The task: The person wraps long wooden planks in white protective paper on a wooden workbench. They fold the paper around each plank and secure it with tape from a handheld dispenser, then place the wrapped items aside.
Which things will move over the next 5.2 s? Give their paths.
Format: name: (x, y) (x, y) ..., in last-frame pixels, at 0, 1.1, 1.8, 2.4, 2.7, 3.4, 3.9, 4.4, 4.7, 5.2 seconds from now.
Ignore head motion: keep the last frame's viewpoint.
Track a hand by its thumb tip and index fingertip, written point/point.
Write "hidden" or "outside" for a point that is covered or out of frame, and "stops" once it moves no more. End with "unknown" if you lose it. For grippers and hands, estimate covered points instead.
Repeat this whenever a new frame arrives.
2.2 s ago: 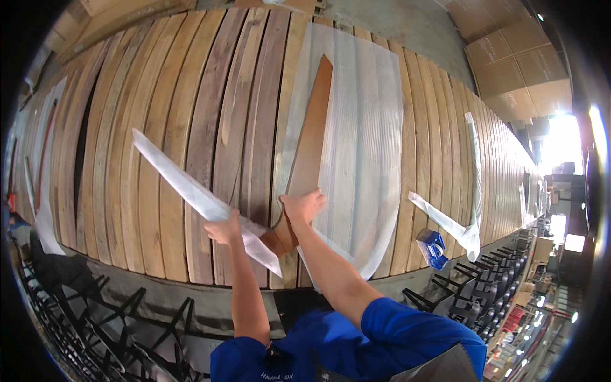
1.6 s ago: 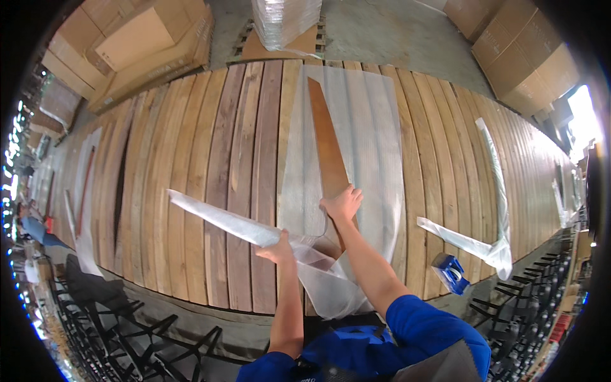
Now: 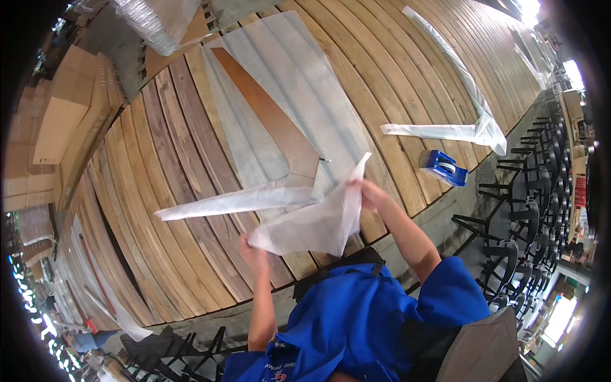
V-shaped wooden piece: (298, 158) (298, 158) (298, 158) (298, 158) (274, 125) (200, 111) (148, 192) (137, 280) (120, 272) (130, 283)
white foam wrapping sheet: (296, 143) (304, 111) (277, 120) (265, 119) (249, 114) (230, 81) (211, 58) (120, 160) (103, 182) (107, 233)
left hand: (260, 234)/(255, 234) (317, 156)/(315, 146) (297, 191)/(293, 175) (303, 128)/(284, 113) (296, 128)/(266, 121) (229, 127)/(232, 108) (218, 207)/(218, 188) (220, 272)/(198, 250) (170, 248)/(151, 223) (155, 250)/(149, 227)
right hand: (349, 183)/(343, 186) (353, 150)/(351, 151) (331, 203)/(324, 196) (330, 208)/(326, 198) (280, 129)/(290, 106) (234, 127)/(252, 94) (166, 91)/(179, 94) (58, 91)/(77, 92) (30, 258)/(52, 237) (115, 302)/(116, 294)

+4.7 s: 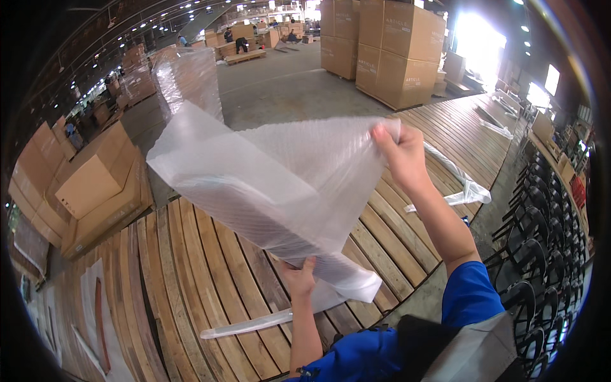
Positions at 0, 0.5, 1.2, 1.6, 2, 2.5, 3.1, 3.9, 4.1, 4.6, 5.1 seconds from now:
V-shaped wooden piece: (291, 244) (293, 259) (281, 273) (280, 300) (289, 291) (352, 304) (368, 296) (383, 269) (376, 274) (363, 282) (327, 298)
white foam wrapping sheet: (277, 191) (252, 234) (256, 240) (248, 273) (244, 266) (283, 298) (326, 306) (370, 275) (366, 278) (354, 286) (312, 304)
left hand: (315, 254)/(293, 240) (296, 260)/(288, 246) (275, 271)/(282, 258) (281, 289)/(287, 276) (284, 294)/(272, 271) (275, 300)/(233, 284) (270, 334)/(224, 319) (324, 261)/(286, 263) (320, 242)/(285, 245) (302, 216)/(270, 225) (232, 313)/(211, 309)
right hand: (372, 131)/(371, 140) (228, 302)/(234, 294) (269, 231)/(266, 228) (243, 252)/(245, 262) (313, 275)/(314, 273) (309, 323)/(315, 316) (385, 310)/(382, 304) (464, 225)/(464, 221) (459, 227)/(460, 226) (474, 223)/(475, 225) (472, 226)/(473, 227)

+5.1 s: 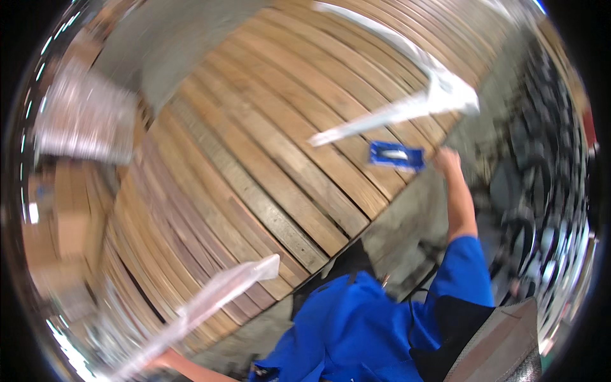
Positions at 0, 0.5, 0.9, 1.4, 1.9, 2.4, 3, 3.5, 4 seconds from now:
V-shaped wooden piece: (215, 296) (157, 330) (132, 344) (136, 330) (190, 266) (215, 239) (237, 240) (239, 249) (239, 249)
white foam wrapping sheet: (200, 308) (140, 331) (116, 327) (118, 306) (161, 249) (203, 229) (228, 228) (229, 233) (229, 233)
left hand: (136, 351)/(138, 338) (146, 340)/(142, 325) (141, 328)/(136, 315) (135, 319)/(130, 306) (212, 279)/(210, 270) (225, 267)/(221, 267) (241, 265)/(238, 263) (247, 262)/(245, 259) (251, 260)/(247, 261)
right hand: (436, 158)/(439, 157) (323, 243)/(323, 240) (142, 352)/(146, 349) (137, 329)/(153, 326) (220, 279)/(219, 259) (224, 238)/(231, 227) (246, 241)/(260, 232) (261, 277)/(260, 267) (280, 261)/(280, 248)

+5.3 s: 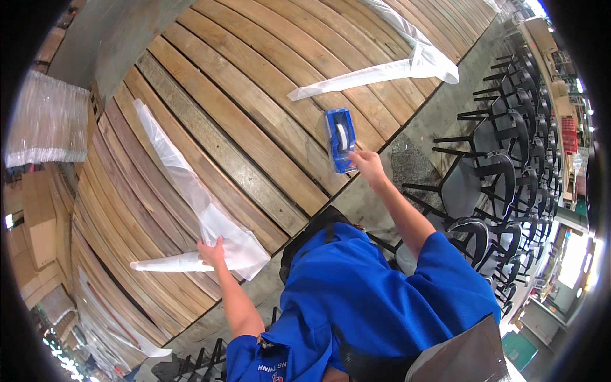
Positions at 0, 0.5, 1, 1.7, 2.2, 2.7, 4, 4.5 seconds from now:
V-shaped wooden piece: (210, 218) (210, 218) (210, 218) (210, 218) (208, 213) (208, 192) (492, 284) (533, 175)
white foam wrapping sheet: (198, 199) (198, 199) (198, 199) (198, 199) (191, 198) (193, 176) (504, 293) (548, 208)
left hand: (220, 239)/(203, 242) (225, 237)/(209, 239) (234, 233)/(219, 233) (236, 235)/(223, 233) (226, 249)/(206, 246) (181, 250)/(181, 267) outside (468, 217)/(422, 177)
right hand: (351, 153)/(349, 159) (352, 179)/(358, 185) (211, 235)/(219, 227) (218, 230)/(230, 215) (231, 220)/(247, 210) (203, 204)/(219, 179) (486, 277)/(502, 240) (534, 197)/(537, 186)

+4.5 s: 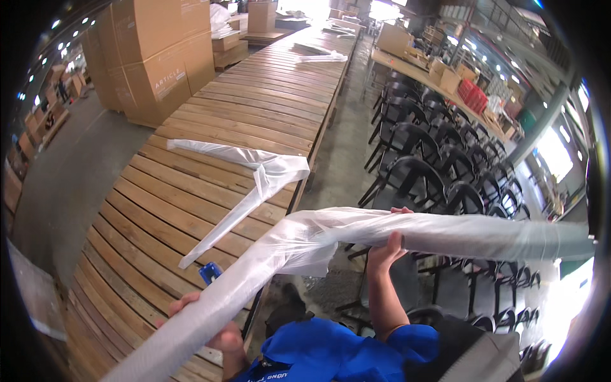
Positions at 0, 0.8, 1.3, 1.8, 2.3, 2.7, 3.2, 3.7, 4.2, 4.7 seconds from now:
V-shaped wooden piece: (348, 227) (258, 142) (192, 275) stops
white foam wrapping sheet: (411, 232) (247, 136) (235, 159) stops
blue tape dispenser: (211, 274) (211, 274) (211, 274) (211, 274) (204, 279) (197, 304) outside outside hidden hidden
left hand: (225, 334)/(160, 317) (239, 216)/(227, 235) (242, 216)/(233, 221) (465, 256)/(440, 271) unknown
right hand: (396, 232)/(407, 210) (258, 155)/(266, 139) (234, 174)/(228, 160) (215, 283)/(219, 268) (194, 285)/(191, 264) (194, 307)/(187, 301) outside outside unknown

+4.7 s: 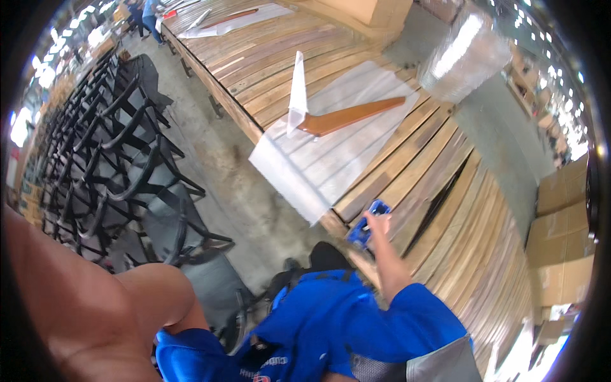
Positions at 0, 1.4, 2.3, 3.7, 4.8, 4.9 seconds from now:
blue tape dispenser: (368, 224) (370, 196) stops
V-shaped wooden piece: (327, 122) (341, 141) (338, 123) stops
white foam wrapping sheet: (329, 138) (329, 138) (329, 138) (334, 125) (359, 116) (358, 117)
right hand: (367, 218)/(390, 219) (327, 132)/(344, 147) (330, 119)/(351, 122) (320, 183)/(317, 187) (336, 172)/(349, 182) (338, 172)/(349, 182)

